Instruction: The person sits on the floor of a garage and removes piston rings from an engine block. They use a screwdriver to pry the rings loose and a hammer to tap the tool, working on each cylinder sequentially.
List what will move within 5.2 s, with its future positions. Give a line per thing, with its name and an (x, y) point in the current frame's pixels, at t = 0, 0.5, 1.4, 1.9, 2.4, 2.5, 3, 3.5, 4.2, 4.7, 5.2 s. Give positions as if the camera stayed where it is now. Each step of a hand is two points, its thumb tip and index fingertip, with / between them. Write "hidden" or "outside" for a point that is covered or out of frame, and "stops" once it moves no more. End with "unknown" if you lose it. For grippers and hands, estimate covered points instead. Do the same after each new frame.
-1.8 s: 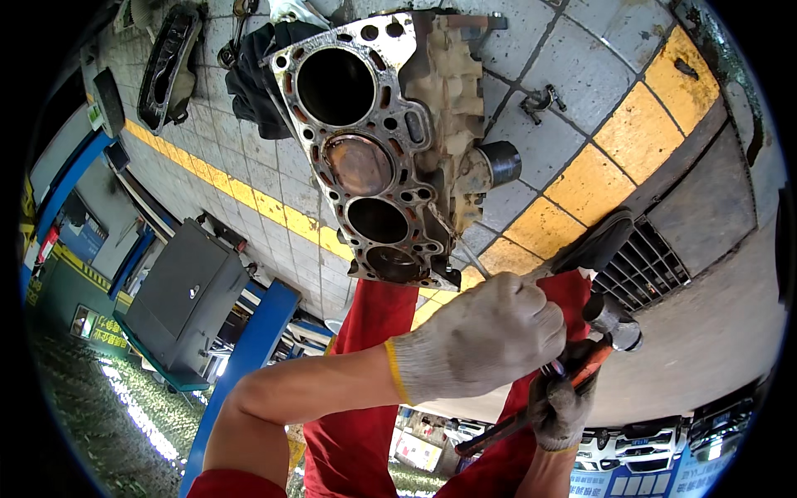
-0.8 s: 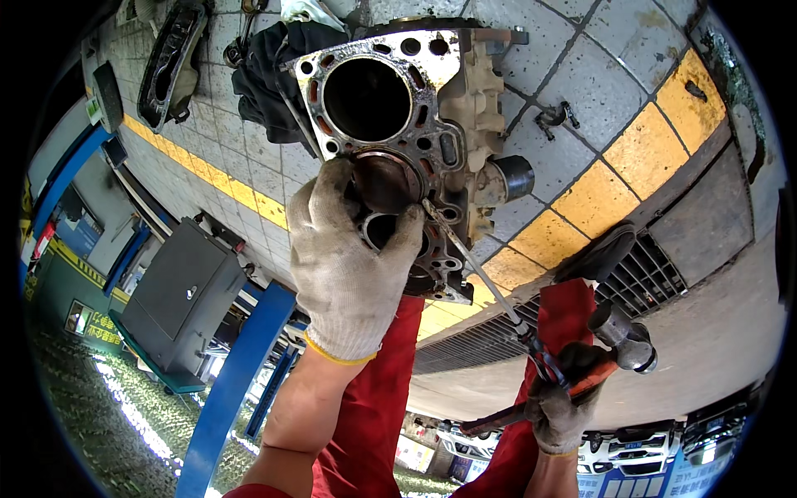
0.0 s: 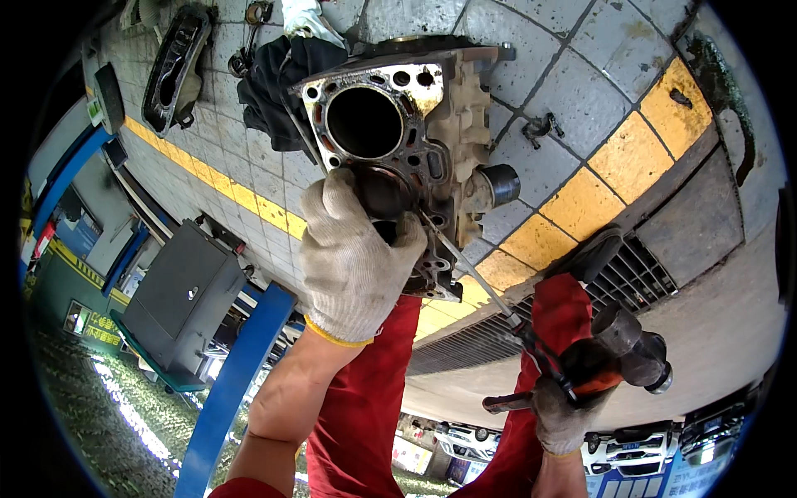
ball-peen hammer with orange handle: (593, 385) (594, 368) (520, 411) (495, 406) (493, 414) (499, 410) (608, 367) (613, 275) (594, 225) (574, 234) (574, 234)
long screwdriver with red and black handle: (501, 304) (510, 293) (521, 317) (507, 319) (462, 325) (462, 321) (584, 288) (605, 190) (615, 155) (601, 200) (490, 276)
left hand: (400, 218)/(350, 172) (462, 302)/(420, 252) (493, 381)/(495, 370) (482, 381)/(475, 368) (457, 381)/(477, 367) (458, 377)/(486, 368) (460, 330)/(470, 316) (405, 272)/(422, 270) (364, 292)/(374, 263) (313, 198)/(321, 180) (342, 192)/(329, 113)
right hand: (533, 389)/(576, 353) (546, 372)/(584, 339) (481, 406)/(527, 379) (470, 395)/(500, 374) (471, 396)/(487, 388) (476, 394)/(494, 388) (600, 346)/(605, 342) (613, 237)/(616, 237) (597, 200)/(627, 202) (597, 209)/(620, 193) (495, 325)/(509, 296)

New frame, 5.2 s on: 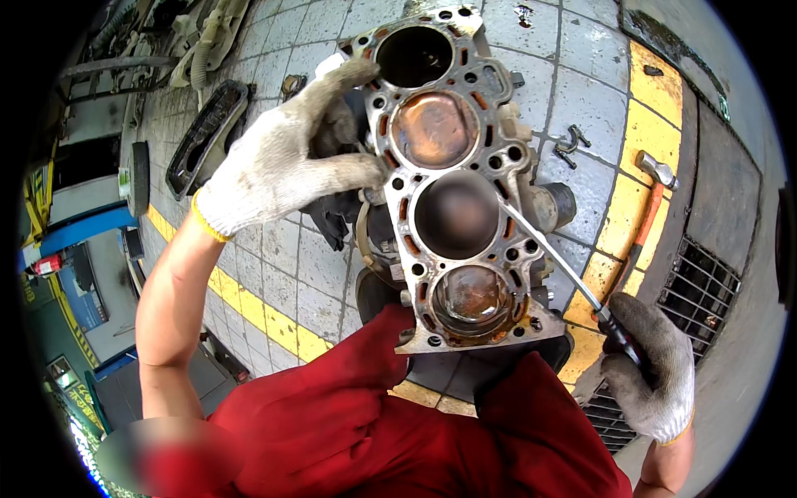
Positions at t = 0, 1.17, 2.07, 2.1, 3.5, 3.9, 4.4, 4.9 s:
long screwdriver with red and black handle: (585, 293) (567, 330) (687, 309) (729, 294) outside (648, 88) (682, 70) outside
left hand: (380, 169)/(372, 72) (405, 159)/(407, 87) (403, 156)/(401, 92) (408, 156)/(405, 93) (422, 159)/(358, 87) (433, 179)/(368, 138) (425, 204)/(371, 143) (451, 198)/(374, 160)
right hand: (613, 363)/(620, 301) (586, 420)/(587, 354) (676, 363)/(663, 306) (719, 334)/(690, 291) outside (635, 101)/(633, 84) (726, 96)/(697, 62) unknown

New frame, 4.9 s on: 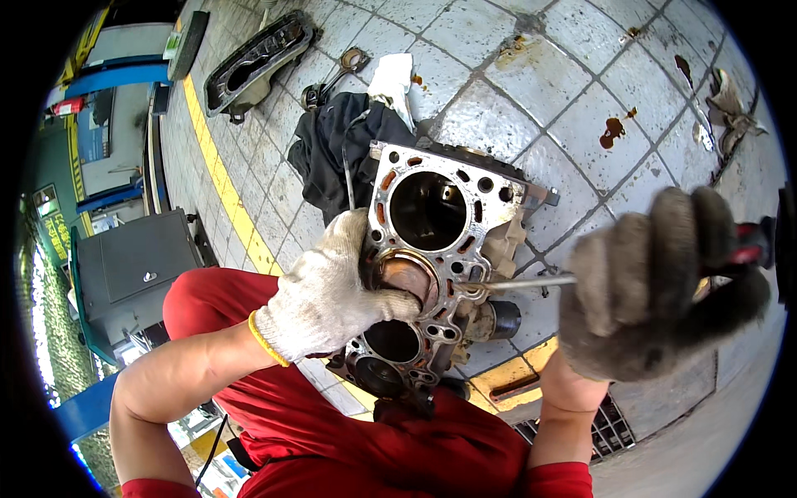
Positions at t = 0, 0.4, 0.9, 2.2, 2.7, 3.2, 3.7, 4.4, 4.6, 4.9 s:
long screwdriver with red and black handle: (598, 274) (570, 229) (549, 218) (343, 113) (321, 117) (243, 118) (213, 157) (701, 183) (760, 329) (696, 191)
piston with copper-coloured crown: (405, 283) (405, 283) (405, 283) (405, 283) (405, 283) (405, 283) (405, 283) (417, 277) (424, 269) (415, 264)
left hand: (403, 310)/(370, 231) (405, 310)/(369, 231) (406, 312)/(371, 240) (420, 301)/(381, 243) (420, 301)/(381, 248) (423, 302)/(391, 236) (425, 295)/(394, 234) (432, 277)/(385, 227) (439, 266)/(389, 212) (425, 250)/(391, 198)
right hand: (748, 293)/(709, 271) (745, 222)/(683, 229) (735, 219)/(643, 220) outside/(386, 25) outside/(388, 44) outside/(364, 69) outside/(330, 86) unknown

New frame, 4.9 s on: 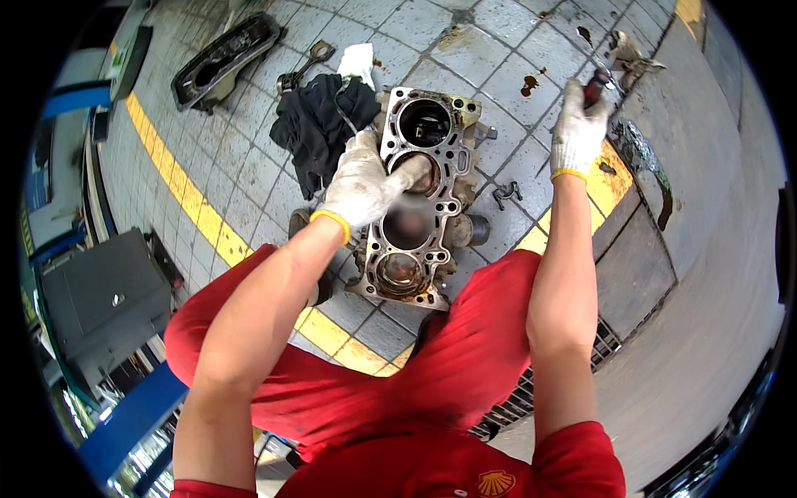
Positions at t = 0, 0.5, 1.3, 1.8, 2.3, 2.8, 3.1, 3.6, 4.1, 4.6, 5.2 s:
long screwdriver with red and black handle: (590, 97) (587, 167) (518, 269) (520, 249) stops
connecting rod with piston: (306, 67) (306, 67) (306, 67) (306, 67) (306, 67) (306, 67) (306, 67) (306, 67) (316, 63) (298, 49) (336, 172)
left hand: (420, 164)/(383, 140) (352, 116)/(364, 133) (376, 244)/(404, 191) (401, 241)/(410, 178) (405, 235)/(405, 178) (324, 169)/(329, 148) (283, 155)/(284, 139) (298, 64)/(293, 62) (325, 67)/(316, 63) (301, 67)/(304, 48) (325, 183)/(342, 161)
right hand: (577, 78)/(581, 92) (582, 148)/(585, 160) (532, 244)/(535, 254) (523, 239)/(531, 248) (526, 234)/(533, 242) (534, 244)/(555, 249) (539, 244)/(560, 246) (558, 301)/(573, 296) (524, 306)/(529, 296) (405, 244)/(413, 241) (360, 229)/(385, 217)

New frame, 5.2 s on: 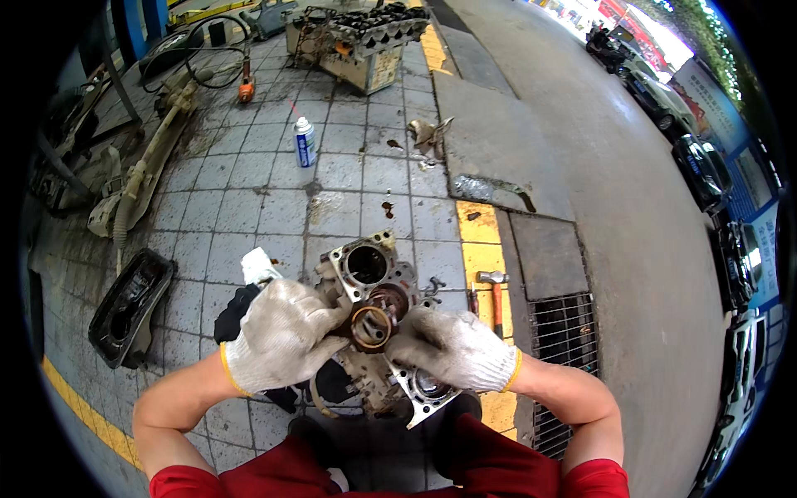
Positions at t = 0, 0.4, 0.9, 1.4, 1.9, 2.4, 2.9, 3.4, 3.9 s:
left hand: (335, 345)/(341, 314) (336, 354)/(332, 338) (338, 354)/(333, 339) (337, 351)/(329, 336) (334, 351)/(335, 330) stops
right hand: (392, 350)/(395, 336) (385, 354)/(394, 353) (387, 355)/(398, 345) (385, 358)/(401, 344) (393, 364)/(405, 345) (398, 358)/(405, 351) (400, 357)/(406, 351) (401, 363)/(413, 351) (401, 355)/(408, 341)

